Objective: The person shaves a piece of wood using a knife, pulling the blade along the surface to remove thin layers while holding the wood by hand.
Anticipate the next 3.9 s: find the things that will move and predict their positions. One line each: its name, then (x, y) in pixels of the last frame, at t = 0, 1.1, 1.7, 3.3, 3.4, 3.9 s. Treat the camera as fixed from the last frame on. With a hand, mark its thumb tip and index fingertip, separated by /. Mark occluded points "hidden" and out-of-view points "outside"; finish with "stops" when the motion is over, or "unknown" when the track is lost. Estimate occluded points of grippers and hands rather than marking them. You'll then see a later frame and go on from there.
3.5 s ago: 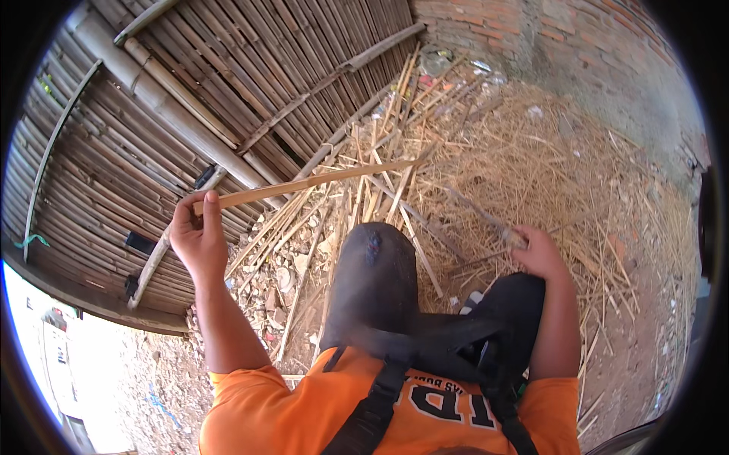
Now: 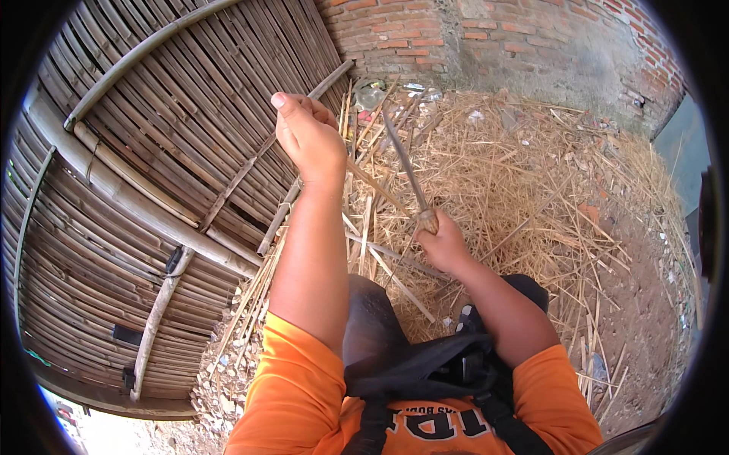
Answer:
long knife with wooden handle: (409, 171) (402, 205) (397, 197) (388, 198) (387, 196) (391, 204)
right hand: (418, 234)/(421, 219) (417, 253)/(422, 240) (418, 250)/(420, 233) (409, 259)/(413, 242) stops

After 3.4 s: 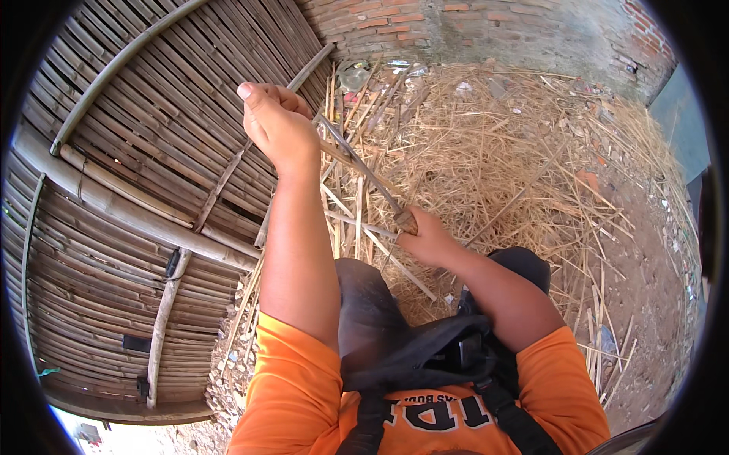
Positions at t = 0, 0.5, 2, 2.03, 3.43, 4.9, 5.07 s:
left hand: (242, 87)/(278, 103) (235, 88)/(276, 104) (245, 91)/(281, 109) (246, 91)/(281, 110) (244, 92)/(283, 114) (251, 88)/(292, 108) (245, 92)/(284, 111)

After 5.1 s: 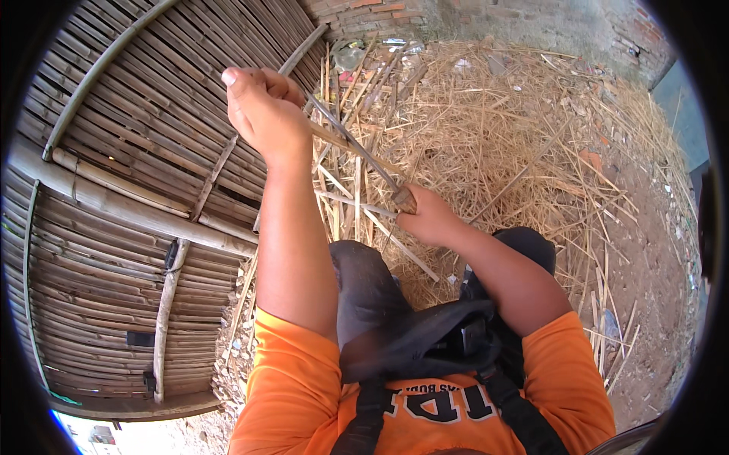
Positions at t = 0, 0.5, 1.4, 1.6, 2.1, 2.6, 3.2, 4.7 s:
thin bamboo strip: (330, 138) (329, 140) (325, 142) (325, 141) (318, 148) (319, 149) (315, 152) (311, 161)
long knife with wooden handle: (362, 151) (362, 158) (358, 156) (372, 128) (363, 130) (350, 158) (346, 165) (345, 176)
left hand: (226, 71)/(269, 88) (226, 75)/(262, 93) (220, 84)/(254, 103) (225, 83)/(253, 95) (221, 97)/(240, 95) (226, 99)/(238, 95) (222, 106)/(232, 102) (213, 121)/(224, 118)
right hand: (401, 218)/(401, 194) (404, 218)/(404, 195) (405, 218)/(406, 201) (404, 215)/(404, 192) (405, 213)/(404, 192) (407, 222)/(406, 196) (407, 226)/(405, 199) (406, 229)/(406, 212)

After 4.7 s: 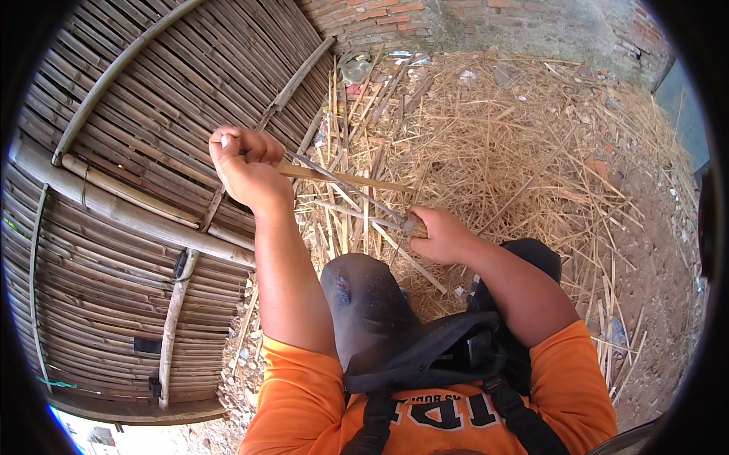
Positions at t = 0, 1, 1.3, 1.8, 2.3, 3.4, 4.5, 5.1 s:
long knife with wooden handle: (354, 190) (376, 153) (352, 180) (355, 179) (355, 179) (362, 174) (358, 189) (379, 188)
left hand: (227, 136)/(237, 134) (236, 129)/(246, 124) (235, 127)/(246, 120) (243, 123)/(253, 119) (245, 122)/(253, 120) (232, 136)/(241, 133) (236, 138)/(244, 134) (240, 134)/(248, 132)
right hand: (414, 242)/(413, 226) (411, 224)/(410, 203) (405, 242)/(402, 223) (406, 241)/(403, 224) (407, 242)/(404, 225) (408, 241)/(402, 220) (408, 242)/(407, 219) (411, 234)/(414, 219)

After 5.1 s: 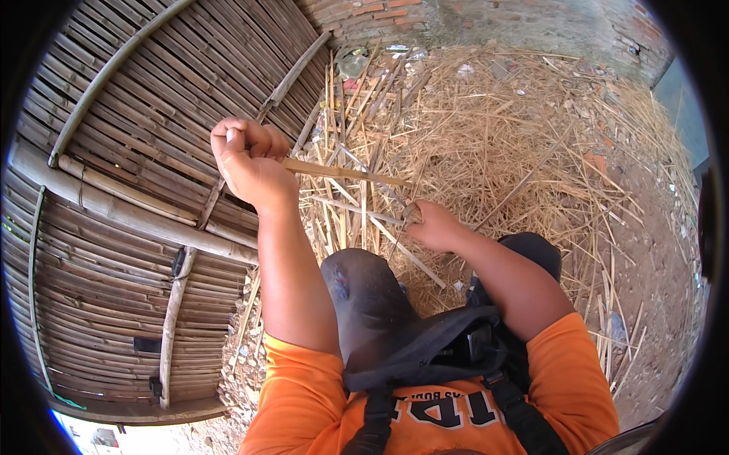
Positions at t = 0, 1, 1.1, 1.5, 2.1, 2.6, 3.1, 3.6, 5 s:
long knife with wooden handle: (377, 182) (369, 182) (368, 180) (355, 180) (353, 178) (358, 183) (361, 175) (350, 188) (368, 153)
left hand: (234, 129)/(242, 127) (229, 131)/(240, 127) (230, 133)/(241, 128) (236, 133)/(244, 132) (238, 132)/(245, 131) (234, 135)/(244, 130) (234, 137)/(241, 136) (228, 143)/(236, 136) (242, 131)/(250, 127)
right hand: (410, 228)/(413, 213) (406, 237)/(407, 219) (408, 232)/(408, 213) (402, 239)/(400, 221) (406, 237)/(404, 216) (407, 238)/(404, 217) (408, 234)/(404, 214) stops

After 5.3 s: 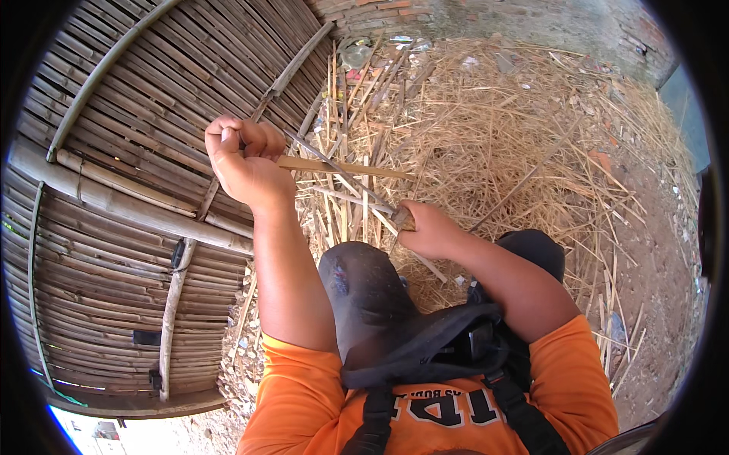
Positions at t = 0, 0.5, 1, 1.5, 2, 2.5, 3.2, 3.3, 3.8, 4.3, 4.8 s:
thin bamboo strip: (320, 165) (321, 165) (316, 169) (318, 171) (317, 173) (315, 174) (309, 177) stops
long knife with wooden handle: (346, 176) (350, 157) (347, 180) (353, 188) (349, 188) (346, 187) (345, 192) (348, 191) (349, 193) (350, 192) (355, 186)
left hand: (229, 129)/(237, 125) (231, 127)/(238, 124) (223, 137)/(229, 133) (222, 139)/(227, 136) (220, 146)/(225, 143) (217, 146)/(223, 145) (210, 155)/(215, 151) (214, 152)/(217, 152) (213, 153)/(216, 151) (208, 153)/(214, 150) (211, 159)/(212, 158)

